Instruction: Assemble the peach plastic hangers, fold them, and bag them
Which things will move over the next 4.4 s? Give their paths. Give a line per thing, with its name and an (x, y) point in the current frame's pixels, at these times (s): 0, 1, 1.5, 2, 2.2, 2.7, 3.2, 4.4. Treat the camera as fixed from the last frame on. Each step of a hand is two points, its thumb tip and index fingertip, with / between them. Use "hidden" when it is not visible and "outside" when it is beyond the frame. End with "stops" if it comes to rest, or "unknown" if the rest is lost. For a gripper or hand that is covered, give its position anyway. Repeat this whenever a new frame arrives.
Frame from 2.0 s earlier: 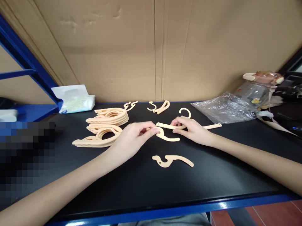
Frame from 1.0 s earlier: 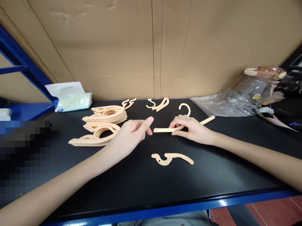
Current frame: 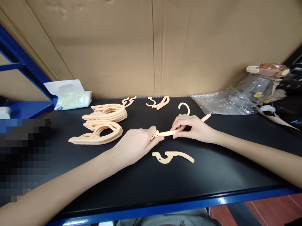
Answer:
peach folding hanger with hook: (183, 127) (181, 127) (181, 127) (182, 126) (183, 125) (181, 127) (180, 128) (172, 133)
peach notched hanger end piece: (155, 134) hidden hidden hidden (134, 120) (154, 124) (158, 127) hidden
left hand: (161, 138)/(151, 140) (160, 139)/(146, 141) (161, 139)/(146, 143) (153, 134)/(151, 135) (145, 132)/(154, 130) (148, 132)/(157, 136) (159, 139)/(160, 132) (157, 133)/(157, 128)
right hand: (173, 137)/(174, 135) (173, 138)/(172, 135) (172, 136)/(171, 135) (173, 135)/(174, 133) (172, 133)/(177, 131) (171, 136)/(175, 130) (170, 138)/(170, 122) (176, 120)/(176, 128)

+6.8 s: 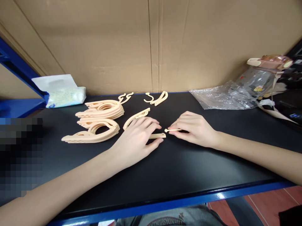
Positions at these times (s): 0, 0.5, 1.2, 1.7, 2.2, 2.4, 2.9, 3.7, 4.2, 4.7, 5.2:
peach folding hanger with hook: (136, 124) (134, 126) (137, 123) (139, 123) (139, 123) (139, 123) (139, 122) (144, 132) (143, 132) (144, 131) (148, 128)
peach notched hanger end piece: (141, 115) (141, 116) (142, 111) (144, 110) (143, 109) (143, 109) (144, 110) (142, 109) (141, 110) stops
peach notched hanger end piece: (177, 130) (177, 129) (178, 135) (173, 137) (172, 140) (172, 139) (171, 137) (165, 131) (164, 131) (164, 129) (166, 128)
left hand: (159, 137)/(161, 130) (160, 133)/(162, 135) (165, 137)/(169, 134) (166, 138)/(169, 138) (166, 138)/(169, 139) (167, 138)/(168, 139) (165, 138)/(164, 132) (141, 122)/(142, 117) (141, 123)/(139, 126) (135, 120)/(139, 119) (135, 122)/(140, 121)
right hand: (171, 133)/(171, 133) (171, 130)/(173, 131) (171, 135)/(180, 138) (173, 139)/(181, 145) (175, 144)/(179, 147) (173, 143)/(178, 146) (171, 139)/(176, 140) (174, 143)/(171, 144) (173, 149)/(172, 144) (169, 150)/(173, 138) (174, 133)/(166, 131)

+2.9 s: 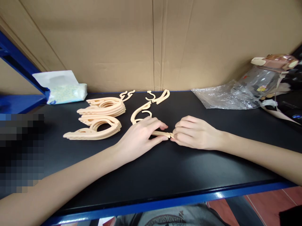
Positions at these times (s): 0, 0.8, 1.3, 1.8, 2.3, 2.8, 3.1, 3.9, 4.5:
peach folding hanger with hook: (141, 120) (146, 130) (145, 130) (146, 129) (149, 126) (150, 126) (159, 129) (169, 127) (167, 126)
peach notched hanger end piece: (146, 107) (144, 107) (143, 108) (143, 108) (141, 109) (142, 109) (156, 114) hidden hidden
peach notched hanger end piece: (173, 135) (167, 129) (166, 129) (166, 127) (168, 127) (168, 126) (168, 122) hidden hidden
left hand: (168, 136)/(166, 130) (143, 120)/(144, 115) (142, 121)/(141, 124) (137, 118)/(140, 117) (137, 120)/(141, 118) (140, 120)/(143, 120) (149, 124)/(154, 123) (166, 146)/(172, 148) (169, 154)/(176, 154)
right hand: (173, 137)/(178, 139) (176, 142)/(173, 142) (175, 147)/(174, 143) (171, 149)/(175, 137) (176, 131)/(168, 130) (178, 129)/(167, 129) (176, 123)/(172, 123) (173, 123)/(171, 120) (171, 131)/(163, 120)

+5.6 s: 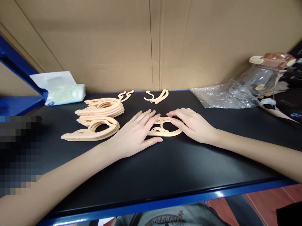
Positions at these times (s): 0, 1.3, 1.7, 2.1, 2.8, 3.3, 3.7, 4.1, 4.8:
peach folding hanger with hook: (165, 127) (151, 135) (123, 130) (94, 124) (94, 125) (89, 127) stops
left hand: (163, 140)/(159, 116) (148, 143)/(158, 123) unknown
right hand: (172, 122)/(167, 118) (173, 132)/(166, 128) (172, 133)/(167, 129) (171, 134)/(167, 131) (172, 134)/(167, 131) (170, 134)/(166, 129) (171, 125)/(169, 122) (170, 123)/(168, 121) (141, 101)/(126, 100)

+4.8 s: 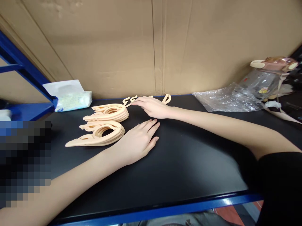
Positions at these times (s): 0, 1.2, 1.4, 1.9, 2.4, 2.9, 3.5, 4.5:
peach notched hanger end piece: (126, 101) (157, 118) (163, 129) (166, 138) (167, 140) stops
peach notched hanger end piece: (132, 100) (164, 117) (167, 122) (172, 133) stops
left hand: (157, 138)/(160, 124) (161, 140)/(163, 136) (163, 138)/(167, 131) (166, 149)/(167, 127) (166, 149)/(168, 133) (165, 147)/(168, 134) stops
right hand: (145, 106)/(131, 105) (180, 124)/(159, 129) (182, 126)/(163, 133) (181, 135)/(168, 143) (179, 135)/(170, 140) (175, 127)/(168, 129) (173, 124)/(166, 122) (159, 112)/(155, 104)

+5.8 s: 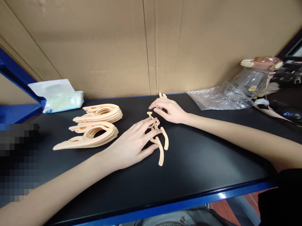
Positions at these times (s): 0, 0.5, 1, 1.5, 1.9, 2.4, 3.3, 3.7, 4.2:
peach notched hanger end piece: (160, 147) (160, 147) (160, 147) (160, 147) (160, 147) (161, 149) (160, 144) (160, 132) (157, 138)
peach notched hanger end piece: (165, 134) (165, 134) (165, 134) (165, 134) (165, 134) (167, 136) (171, 139) stops
peach hanger hook: (152, 119) (153, 119) (153, 119) (153, 119) (153, 119) (155, 121) (150, 126) stops
peach curved hanger arm: (160, 95) (161, 102) (164, 115) (161, 117) (162, 120) (170, 119) (169, 121) (170, 111) (171, 131)
peach curved hanger arm: (164, 96) (164, 96) (168, 113) (169, 119) (171, 125) (180, 123) stops
left hand: (157, 144)/(162, 133) (157, 145)/(163, 131) (157, 145)/(162, 131) (158, 145)/(163, 131) (158, 145)/(163, 131) (158, 145)/(165, 135) (163, 160)/(161, 155) (159, 142)/(158, 140) (157, 136)/(156, 128)
right hand: (155, 108)/(150, 110) (159, 102)/(158, 107) (161, 101)/(159, 100) (158, 105)/(155, 106) (155, 115)/(149, 112) (155, 113)/(156, 115) (157, 116)/(160, 115) (162, 103)/(164, 107) (167, 135)/(163, 136)

